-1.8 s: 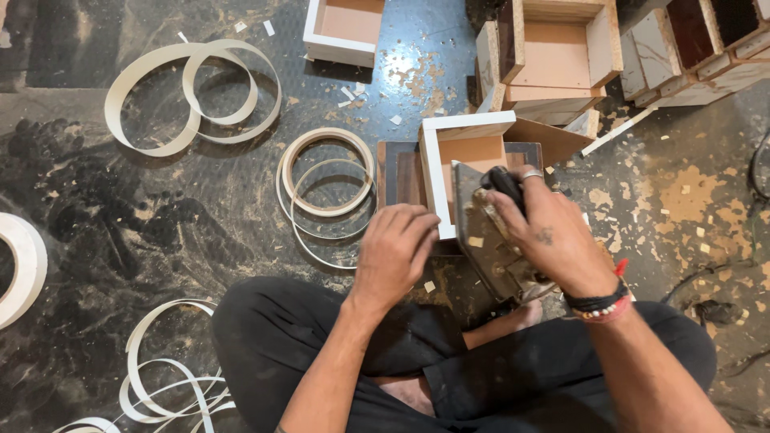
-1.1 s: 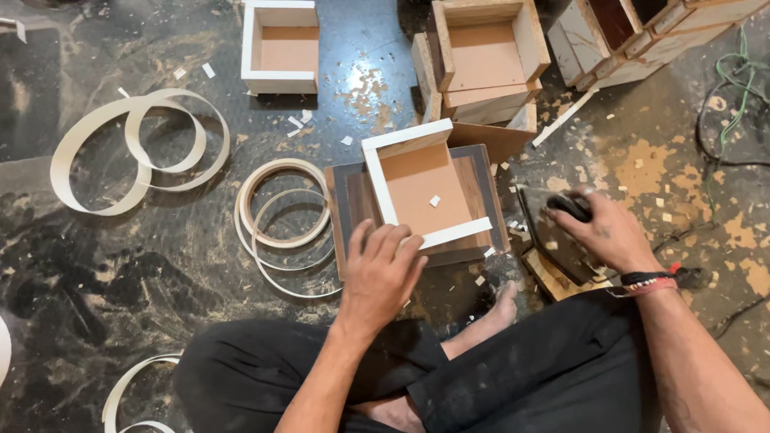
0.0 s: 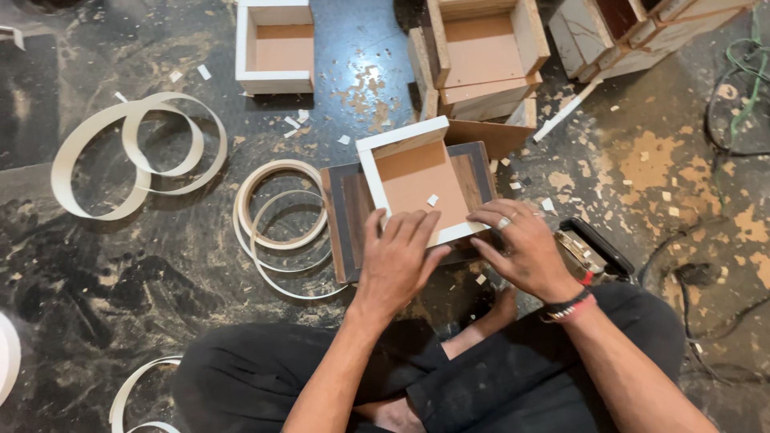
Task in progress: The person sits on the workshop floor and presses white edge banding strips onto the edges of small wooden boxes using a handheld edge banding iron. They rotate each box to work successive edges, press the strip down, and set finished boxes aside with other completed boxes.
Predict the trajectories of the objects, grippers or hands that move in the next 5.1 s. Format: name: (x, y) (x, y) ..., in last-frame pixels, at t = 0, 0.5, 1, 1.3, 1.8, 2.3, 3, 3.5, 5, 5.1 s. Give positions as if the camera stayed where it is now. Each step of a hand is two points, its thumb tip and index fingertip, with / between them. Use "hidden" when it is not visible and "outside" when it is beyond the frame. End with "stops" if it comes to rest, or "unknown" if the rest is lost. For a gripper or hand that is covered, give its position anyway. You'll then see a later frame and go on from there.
small wooden box with three white-banded edges: (420, 188) (413, 173) (419, 183) (418, 183) (415, 185) stops
left hand: (439, 246)/(431, 212) (406, 195)/(395, 165) (443, 203)/(442, 178) (465, 195)/(456, 156) (414, 261)/(407, 216) (421, 255)/(406, 218) (422, 255)/(410, 221) stops
right hand: (478, 238)/(476, 216) (408, 194)/(422, 196) (476, 158)/(454, 188) (469, 156)/(458, 165) (411, 210)/(412, 198) (453, 194)/(456, 158) (491, 233)/(488, 232) (481, 235)/(495, 230) (488, 232)/(485, 227) (497, 222)/(502, 209)

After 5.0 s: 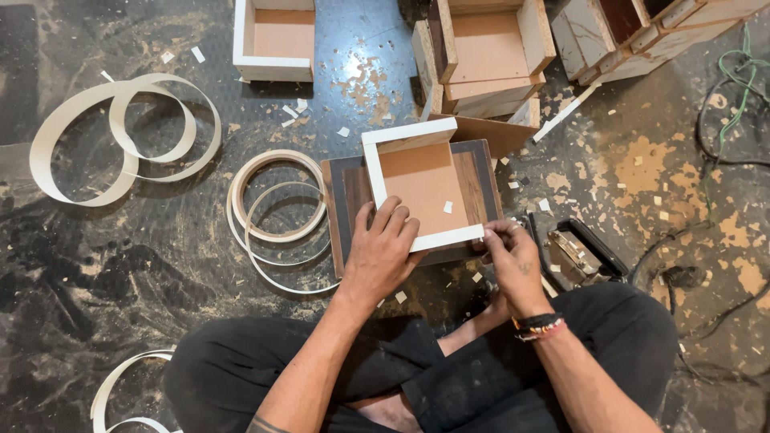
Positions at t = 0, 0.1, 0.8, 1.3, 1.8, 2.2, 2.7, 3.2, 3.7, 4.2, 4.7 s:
small wooden box with three white-banded edges: (421, 188) (421, 187) (423, 186) (427, 191) outside outside stops
small wooden box with raw chipboard edges: (497, 129) (497, 129) (497, 129) (497, 129) (497, 129) (497, 129) (497, 129) (499, 112) (431, 210) (404, 204) (402, 212)
left hand: (425, 251)/(413, 224) (424, 252)/(413, 223) (421, 255)/(413, 223) (421, 257)/(419, 238) (293, 150)/(285, 101) (321, 278)/(320, 275) (322, 206)/(317, 202) (352, 208)/(348, 197) (371, 223)/(366, 200) (354, 212)/(348, 190) (364, 219)/(358, 197)
right hand: (488, 230)/(485, 225) (498, 221)/(503, 208) (438, 192)/(458, 154) (480, 204)/(501, 180) (476, 208)/(500, 182) (477, 210)/(500, 185) (480, 167)/(496, 134) (511, 118)/(507, 107) (437, 272)/(447, 237) (454, 258)/(442, 230) (425, 280)/(421, 249)

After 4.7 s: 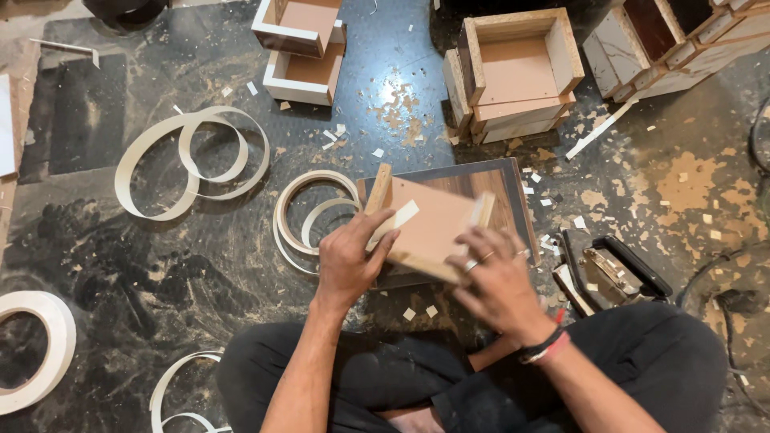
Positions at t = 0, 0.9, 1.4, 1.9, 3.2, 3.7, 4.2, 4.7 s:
black-handled clothes iron: (614, 272) (614, 272) (614, 272) (614, 272) (617, 232) (538, 244) (478, 247) (435, 251)
small wooden box with raw chipboard edges: (431, 226) (451, 210) (450, 210) (453, 208) (457, 210) (446, 214) stops
left hand: (396, 233)/(390, 211) (450, 265)/(449, 243) (440, 266)/(446, 242) (438, 262)/(441, 242) (453, 262)/(474, 249) (457, 259)/(470, 250) (421, 264)/(429, 253) (392, 253)/(388, 254)
right hand: (455, 293)/(450, 263) (486, 260)/(488, 229) (504, 251)/(507, 228) (510, 254)/(510, 235) (628, 205)/(643, 188) (537, 210)/(552, 187) (469, 215)/(484, 194) (428, 225)/(435, 183)

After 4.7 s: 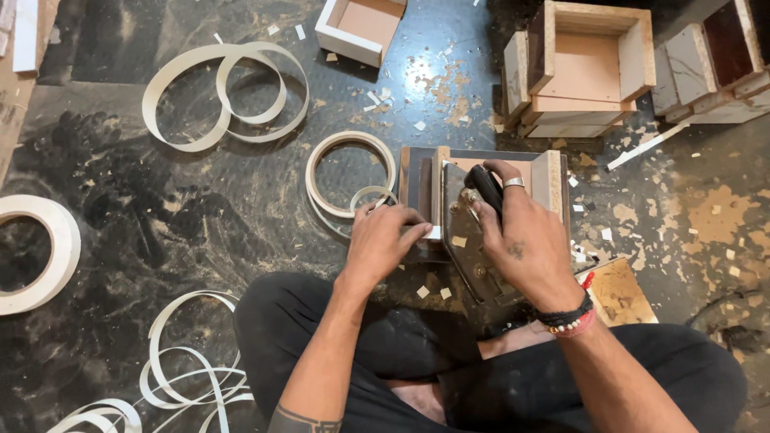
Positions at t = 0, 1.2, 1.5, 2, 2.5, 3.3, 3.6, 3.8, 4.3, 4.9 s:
black-handled clothes iron: (481, 231) (477, 233) (477, 232) (480, 236) (538, 243) (451, 240) (499, 243) (580, 240) (620, 282) (643, 286)
left hand: (427, 227)/(421, 227) (428, 225)/(419, 227) (434, 229)/(428, 227) (401, 231)/(400, 209) (443, 244)/(442, 230) (375, 198)/(377, 190) (427, 229)/(423, 209) (450, 244)/(450, 217) (450, 245)/(451, 221) (477, 242)/(480, 223)
right hand: (479, 203)/(495, 162) (478, 204)/(490, 161) (477, 203)/(491, 161) (472, 206)/(486, 165) (542, 217)/(561, 176) (441, 214)/(453, 176) (496, 211)/(506, 178) (587, 210)/(611, 177) (616, 264)/(625, 234) (582, 226)/(586, 212)

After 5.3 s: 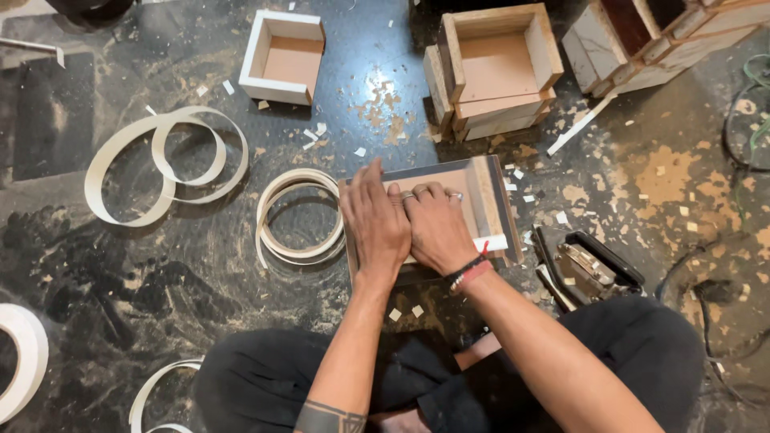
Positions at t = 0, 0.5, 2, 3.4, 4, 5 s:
small wooden box with raw chipboard edges: (443, 207) (443, 214) (438, 214) (437, 204) (431, 194) (429, 191)
coil of white edge banding: (301, 216) (301, 216) (301, 216) (301, 216) (284, 221) (292, 223)
left hand: (400, 184)/(386, 153) (436, 203)/(421, 177) (399, 231)/(404, 211) (264, 198)/(303, 213) (283, 171)/(300, 162) (414, 250)/(425, 236)
right hand: (403, 221)/(400, 198) (467, 184)/(479, 150) (499, 198)/(507, 164) (475, 229)/(491, 204) (476, 214)/(486, 195) (464, 246)/(463, 229)

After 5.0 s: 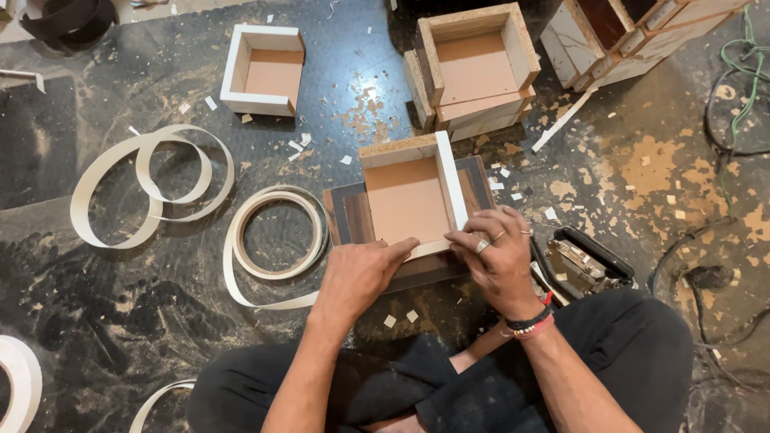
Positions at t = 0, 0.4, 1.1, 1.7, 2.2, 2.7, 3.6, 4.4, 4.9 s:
black-handled clothes iron: (582, 263) (582, 263) (582, 263) (582, 263) (582, 263) (571, 252) (453, 240) (410, 257) (409, 257)
left hand: (402, 256)/(413, 242) (415, 251)/(413, 237) (425, 257)/(426, 234) (425, 261)/(427, 239) (423, 266)/(429, 241) (420, 262)/(427, 241) (413, 261)/(410, 236) (387, 258)/(381, 257) (385, 258)/(374, 243)
right hand: (451, 249)/(449, 233) (459, 249)/(459, 227) (476, 244)/(475, 225) (478, 245)/(477, 227) (508, 244)/(504, 209) (567, 226)/(576, 214) (456, 211)/(468, 183) (413, 226)/(431, 200) (412, 226)/(432, 203)

